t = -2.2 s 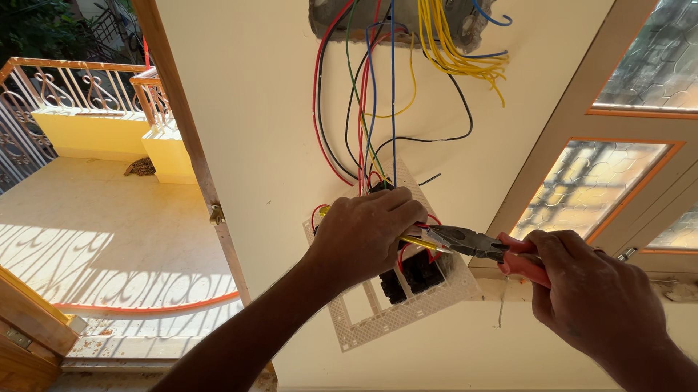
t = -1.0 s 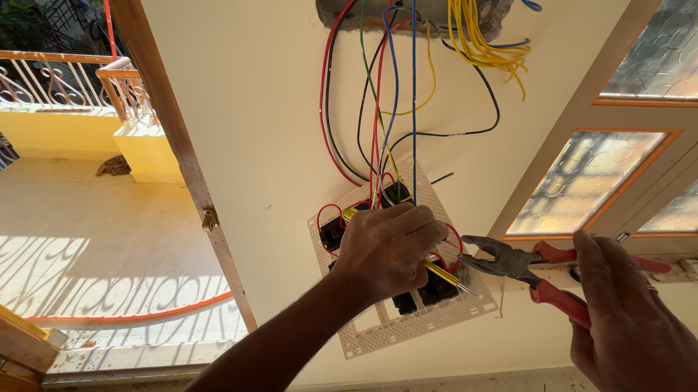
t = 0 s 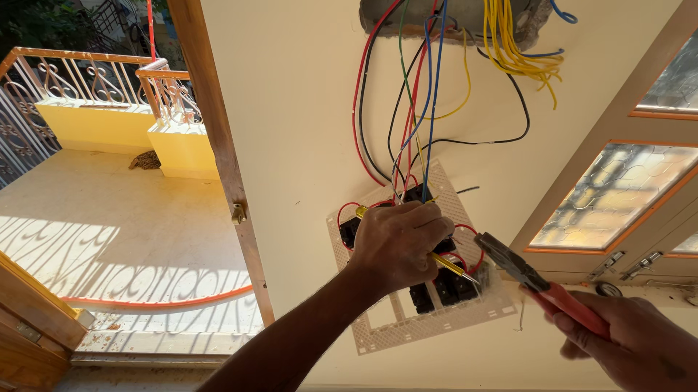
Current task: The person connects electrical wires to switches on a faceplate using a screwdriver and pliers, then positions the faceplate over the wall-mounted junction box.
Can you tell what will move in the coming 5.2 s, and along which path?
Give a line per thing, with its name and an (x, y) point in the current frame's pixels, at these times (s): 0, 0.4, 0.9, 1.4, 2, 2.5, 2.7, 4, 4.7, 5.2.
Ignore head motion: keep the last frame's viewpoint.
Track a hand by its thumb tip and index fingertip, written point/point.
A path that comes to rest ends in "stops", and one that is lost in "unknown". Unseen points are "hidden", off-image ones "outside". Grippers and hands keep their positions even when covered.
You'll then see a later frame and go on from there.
red-handled pliers: (543, 287) (535, 263) (527, 321) (542, 273) (525, 323) (548, 274) (536, 270) (536, 282) (563, 321) (525, 289)
yellow screwdriver: (436, 258) (452, 252) (460, 259) (455, 253) (447, 258) (445, 253) (451, 255) (448, 257) stops
long blue wire: (435, 109) (438, 116) (453, 115) (443, 115) (453, 111) (442, 109) (443, 109) (442, 112) stops
left hand: (422, 245)/(443, 231) (444, 247)/(456, 233) (461, 250)/(472, 236) (451, 243)/(464, 233) (457, 244)/(470, 234) (438, 246)/(457, 230) (443, 247)/(460, 230) (443, 249)/(459, 232) (430, 245)/(454, 232) (436, 245)/(456, 232)
right hand: (554, 325)/(553, 297) (573, 304)/(587, 256) (511, 332)/(502, 351) (576, 318)/(594, 257) (496, 336)/(488, 354) (574, 320)/(586, 263) (577, 322)/(592, 258) (580, 336)/(585, 283) (587, 365)/(579, 313) (560, 335)/(557, 309)

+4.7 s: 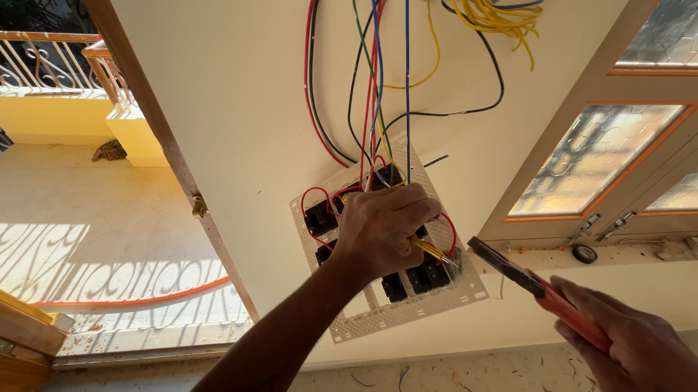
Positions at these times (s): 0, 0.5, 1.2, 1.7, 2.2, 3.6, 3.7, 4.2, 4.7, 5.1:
red-handled pliers: (542, 290) (509, 262) (560, 286) (499, 271) (479, 267) (459, 289) stops
yellow screwdriver: (418, 242) (422, 241) (405, 246) (400, 240) (396, 236) (371, 224) (366, 222) (369, 225) (370, 270) (459, 265)
white faceplate with black switches: (385, 245) (393, 242) (386, 238) (382, 223) (390, 219) (377, 223) (377, 224) (378, 227) (378, 213) (381, 213)
long blue wire: (408, 82) (421, 80) (420, 82) (482, 95) (507, 86) (413, 91) (406, 89) (402, 92) (387, 105) (387, 105)
left hand: (405, 228)/(429, 213) (411, 227)/(431, 213) (399, 225)/(420, 210) (426, 213)/(415, 210) (425, 215)/(421, 188) (408, 200)/(410, 207) (404, 200)/(408, 212) (407, 202)/(408, 214) (351, 228)/(390, 218) (367, 274)/(381, 288)
right hand: (565, 330)/(558, 280) (540, 305)/(536, 279) (577, 306)/(539, 301) (466, 284)/(497, 279) (440, 280)/(475, 275) (458, 207)/(430, 243) (442, 223)/(429, 235) (445, 213)/(425, 236) (394, 303)/(405, 277) (471, 281)/(466, 263)

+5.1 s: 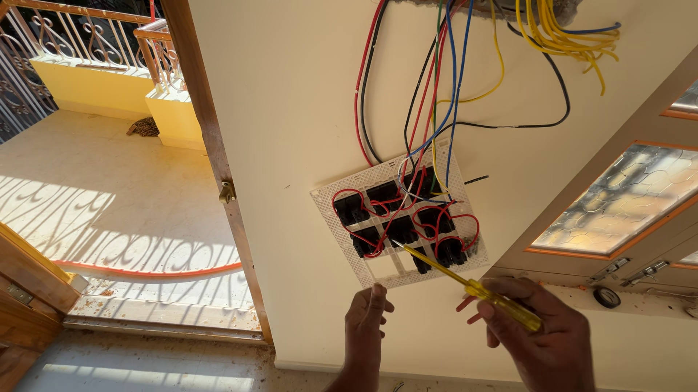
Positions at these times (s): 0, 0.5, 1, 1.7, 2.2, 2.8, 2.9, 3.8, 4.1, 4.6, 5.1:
yellow screwdriver: (474, 287) (472, 312) (455, 328) (458, 313) (442, 280) (477, 239) (487, 185) (378, 173) (388, 171) (383, 182) (390, 180)
white faceplate with black switches: (400, 223) (398, 231) (381, 255) (361, 256) (361, 245) (352, 246) (353, 247) (374, 246) (390, 244) (391, 245) (390, 235)
long blue wire: (457, 98) (457, 98) (457, 98) (457, 98) (457, 98) (457, 98) (457, 98) (403, 109) (421, 92) (419, 92) (426, 65)
left hand: (377, 282)/(389, 298) (378, 289)/(380, 290) (379, 338)/(367, 324) (377, 331)/(370, 292) (366, 293)/(363, 276) (349, 293)/(344, 279) (350, 296)/(342, 280) (358, 256)/(364, 262) (362, 235)/(377, 236) (367, 210)/(371, 208) (380, 205)/(374, 195)
right hand: (486, 306)/(482, 287) (470, 317)/(480, 307) (451, 334)/(471, 317) (462, 332)/(473, 306) (443, 296)/(454, 265) (496, 245)/(496, 223) (491, 214)/(512, 194) (373, 238)/(385, 225) (383, 244)/(399, 230) (383, 239)/(398, 220) (385, 232)/(408, 219)

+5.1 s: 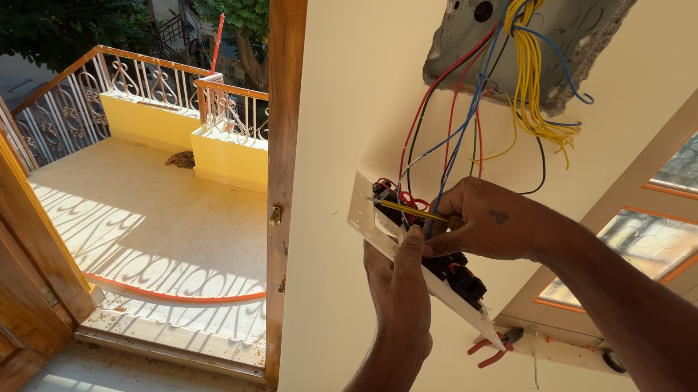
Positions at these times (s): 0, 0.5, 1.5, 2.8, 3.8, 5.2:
yellow screwdriver: (423, 213) (401, 215) (411, 230) (471, 230) (492, 228) (466, 229)
white faceplate with black switches: (421, 257) (395, 244) (391, 241) (387, 243) stops
long blue wire: (462, 131) (446, 140) (447, 146) (450, 152) stops
left hand: (416, 230)/(409, 224) (395, 232)/(397, 235) (396, 247)/(385, 235) (391, 245)/(382, 240) (396, 249)/(388, 243) (392, 246)/(382, 248)
right hand: (417, 253)/(435, 247) (407, 250)/(432, 251) (405, 253)/(415, 258) (478, 232)/(494, 231) (475, 253)/(481, 218) (475, 231)/(492, 226)

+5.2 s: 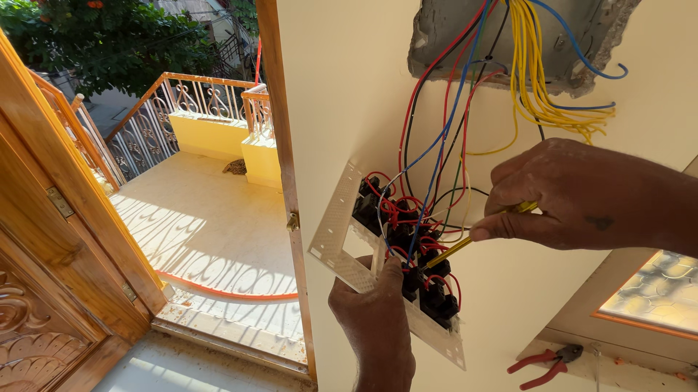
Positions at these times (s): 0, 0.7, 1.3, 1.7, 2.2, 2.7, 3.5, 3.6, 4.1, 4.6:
yellow screwdriver: (480, 234) (471, 232) (475, 233) (481, 239) (479, 242) (464, 259) (474, 245) (467, 260) (472, 242) (461, 257)
white faceplate with black switches: (393, 257) (384, 260) (384, 261) (384, 262) (384, 263) (382, 264) (377, 264) stops
left hand: (396, 255)/(388, 256) (391, 257)/(380, 258) (388, 257)/(378, 260) (389, 257)/(379, 259) (388, 263)/(377, 259) (383, 267)/(371, 267) (379, 275)/(364, 274) (378, 277)/(361, 276) (379, 273)/(371, 273) (383, 270)/(372, 273)
right hand: (488, 238)/(514, 230) (484, 243)/(504, 228) (488, 254)/(479, 222) (485, 250)/(493, 232) (487, 254)/(493, 235) (483, 257)/(510, 255) (487, 264)/(474, 235) (488, 273)/(480, 241) (474, 262)/(477, 239) (478, 252)/(514, 253)

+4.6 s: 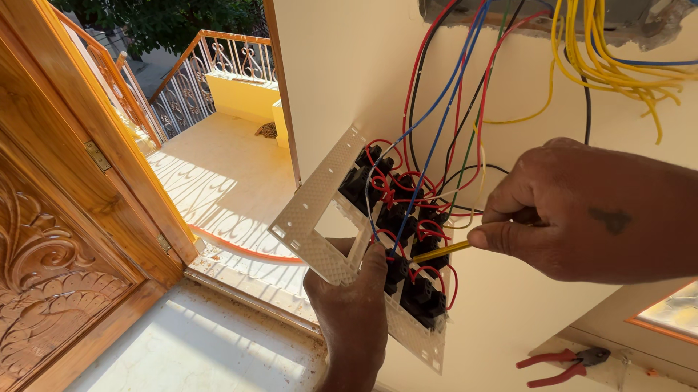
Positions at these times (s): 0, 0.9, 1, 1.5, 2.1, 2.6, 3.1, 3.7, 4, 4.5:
yellow screwdriver: (469, 244) (476, 229) (475, 236) (480, 228) (468, 238) (499, 231) (548, 297) (621, 291) (570, 278) (541, 302)
white faceplate with black switches: (373, 240) (376, 236) (376, 237) (381, 245) (380, 243) (386, 239) (437, 252) (468, 248) (464, 221) (464, 213)
left hand: (380, 249)/(369, 251) (384, 243)/(370, 243) (385, 243)/(369, 242) (383, 247)/(369, 246) (385, 250)/(370, 247) (396, 250)/(374, 235) (418, 269)/(413, 262) (453, 301)/(439, 276) (437, 280)/(434, 244) (427, 276)/(430, 260)
right hand: (489, 241)/(533, 246) (495, 252)/(476, 218) (511, 250)/(487, 214) (489, 237)/(500, 228) (487, 238)/(509, 233) (513, 257)/(516, 231) (565, 303)/(503, 295) (578, 291)/(561, 272) (550, 275)/(545, 262) (563, 295)/(515, 299)

